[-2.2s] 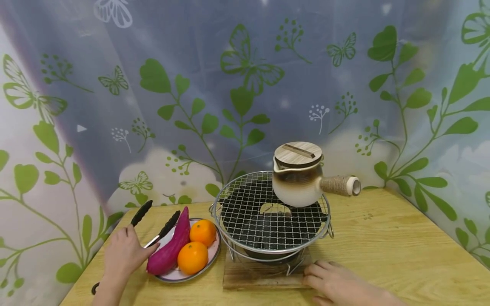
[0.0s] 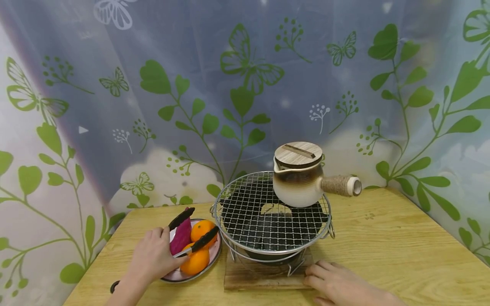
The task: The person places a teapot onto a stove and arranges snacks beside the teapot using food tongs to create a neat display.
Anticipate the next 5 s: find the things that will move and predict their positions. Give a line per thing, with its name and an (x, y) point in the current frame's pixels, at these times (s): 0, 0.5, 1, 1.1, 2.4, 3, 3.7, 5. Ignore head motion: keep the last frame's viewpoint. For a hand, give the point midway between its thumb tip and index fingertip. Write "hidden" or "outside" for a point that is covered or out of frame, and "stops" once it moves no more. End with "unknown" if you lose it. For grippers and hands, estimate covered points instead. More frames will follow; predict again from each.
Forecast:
metal tongs with black tips: (182, 252) (188, 254) (195, 258) (195, 259) (199, 259) (200, 258) (199, 257) (192, 249)
left hand: (181, 240) (186, 242) (195, 246) (195, 246) (196, 248) (198, 248) (196, 248) (192, 238)

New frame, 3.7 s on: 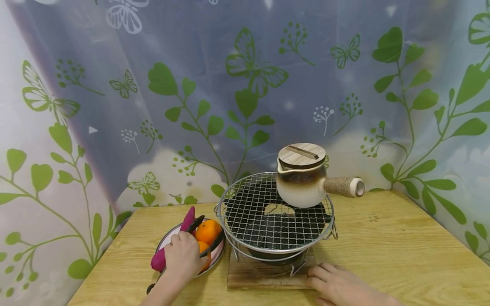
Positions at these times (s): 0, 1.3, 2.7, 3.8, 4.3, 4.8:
metal tongs with black tips: (203, 255) (197, 247) (183, 225) (188, 217) (194, 219) (199, 221)
orange: (208, 232) (205, 226) (194, 200) (203, 188) (214, 187) (220, 187)
left hand: (201, 246) (196, 237) (183, 214) (187, 203) (195, 202) (200, 203)

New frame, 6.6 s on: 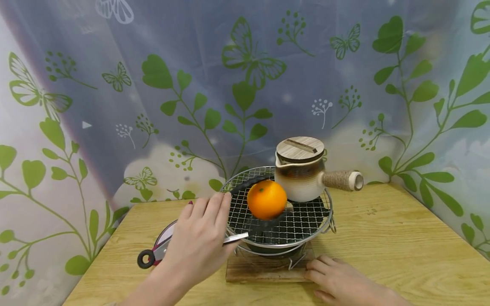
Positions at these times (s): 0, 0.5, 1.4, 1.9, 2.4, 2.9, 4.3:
metal tongs with black tips: (231, 239) (242, 243) (258, 243) (264, 242) (265, 242) (266, 242) (230, 242)
orange: (267, 200) (281, 207) (298, 209) stops
left hand: (236, 213) (248, 219) (265, 220) (269, 220) (270, 219) (271, 219) (237, 214)

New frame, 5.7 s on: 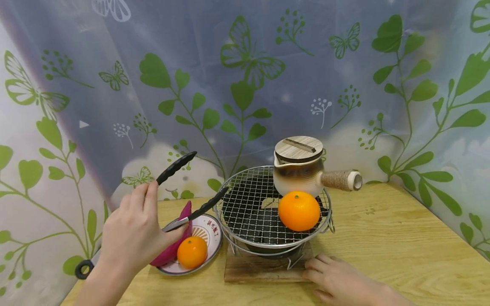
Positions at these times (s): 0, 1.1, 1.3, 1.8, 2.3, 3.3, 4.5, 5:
metal tongs with black tips: (171, 226) (163, 242) (161, 246) (162, 259) (165, 269) (167, 280) stops
left hand: (175, 202) (168, 217) (165, 224) (166, 238) (170, 247) (174, 260) (173, 264) (173, 267)

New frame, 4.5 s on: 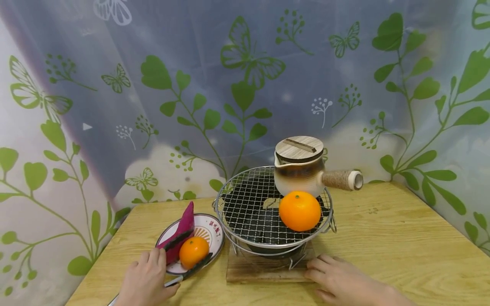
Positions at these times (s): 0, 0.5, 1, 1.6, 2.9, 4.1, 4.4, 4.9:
metal tongs with black tips: (170, 282) (171, 283) (172, 281) (165, 269) (159, 237) (190, 244) (198, 248) (204, 250)
orange: (194, 252) (194, 252) (194, 250) (189, 236) (190, 199) (230, 205) (239, 209) (246, 212)
left hand: (176, 264) (176, 267) (177, 264) (171, 251) (165, 215) (198, 220) (206, 223) (213, 222)

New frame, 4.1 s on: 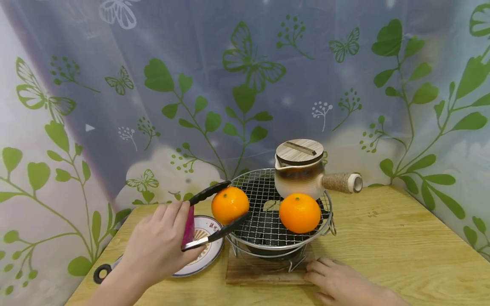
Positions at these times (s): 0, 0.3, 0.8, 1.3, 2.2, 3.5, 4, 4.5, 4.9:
metal tongs with black tips: (191, 245) (199, 249) (204, 251) (208, 252) (210, 251) (211, 252) (211, 251) (202, 248) (189, 242)
orange: (230, 206) (239, 210) (246, 213) (251, 215) (253, 216) stops
left hand: (198, 220) (207, 224) (213, 223) (217, 225) (220, 226) (220, 227) (220, 225) (212, 221) (199, 217)

